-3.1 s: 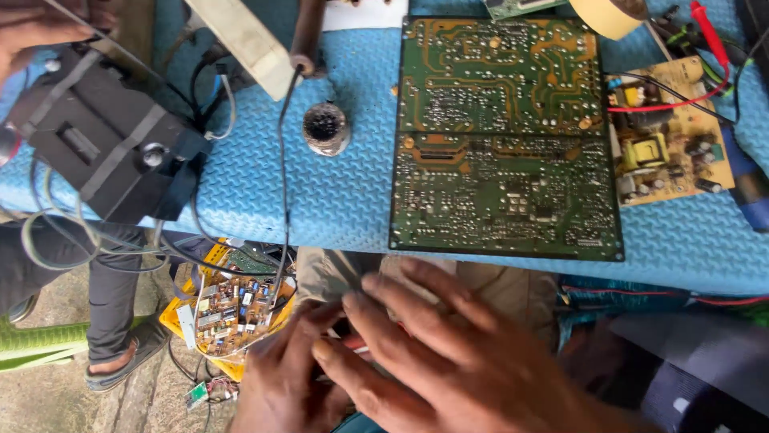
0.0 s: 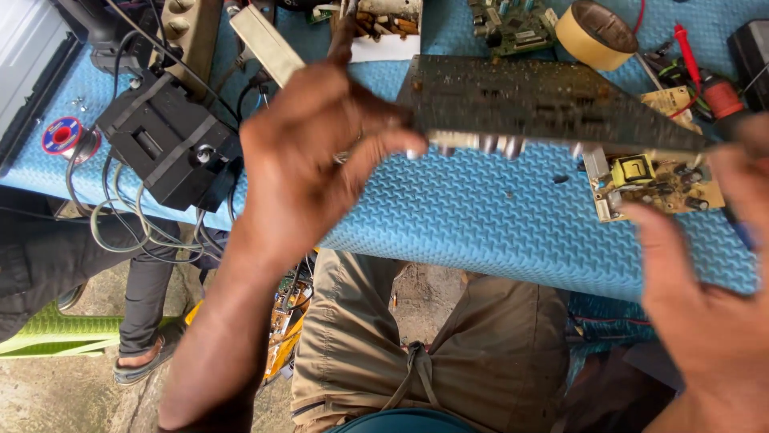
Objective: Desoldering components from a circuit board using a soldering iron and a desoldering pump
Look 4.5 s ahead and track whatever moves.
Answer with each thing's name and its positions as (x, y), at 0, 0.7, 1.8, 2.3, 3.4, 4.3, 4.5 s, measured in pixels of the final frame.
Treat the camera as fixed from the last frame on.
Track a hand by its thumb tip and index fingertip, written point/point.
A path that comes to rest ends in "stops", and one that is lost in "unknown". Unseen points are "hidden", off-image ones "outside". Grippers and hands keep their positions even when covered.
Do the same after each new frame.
large green circuit board: (541, 106) (457, 167) (422, 191) (422, 191) (451, 175) (438, 156) (437, 157)
wooden-handled soldering iron: (344, 30) (344, 30) (319, 73) (323, 84) (341, 127) (491, 252) (488, 253)
left hand: (422, 146)/(405, 131) (410, 277)/(373, 240) (387, 319)/(374, 275) (278, 358)/(278, 327) (408, 259)/(400, 243) (382, 258)/(391, 222) (382, 256)/(394, 222)
right hand: (606, 214)/(668, 157) (538, 255)/(532, 258) (354, 87)/(350, 69) unknown

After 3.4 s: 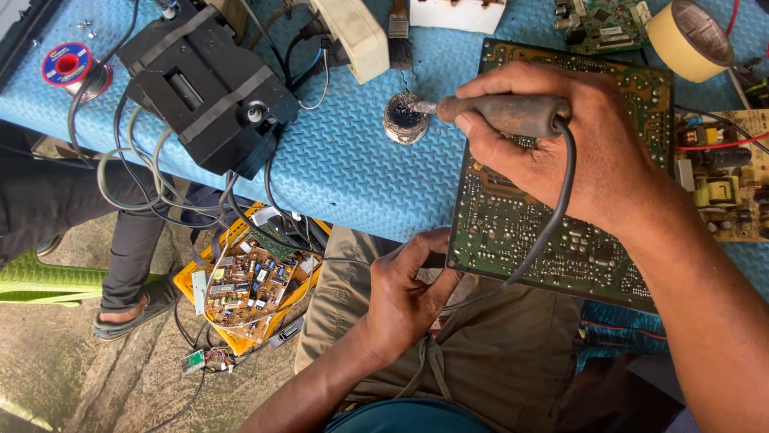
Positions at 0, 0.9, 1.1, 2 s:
large green circuit board: (559, 180) (549, 158) (551, 158) (545, 161)
wooden-handled soldering iron: (487, 113) (609, 277) (608, 280) (594, 277)
left hand: (462, 259)/(456, 241) (439, 257)/(445, 216) (440, 254)/(450, 218) (443, 262)/(443, 221)
right hand: (469, 123)/(461, 97) (648, 299)/(629, 260) (631, 299)/(616, 263) (618, 291)/(603, 258)

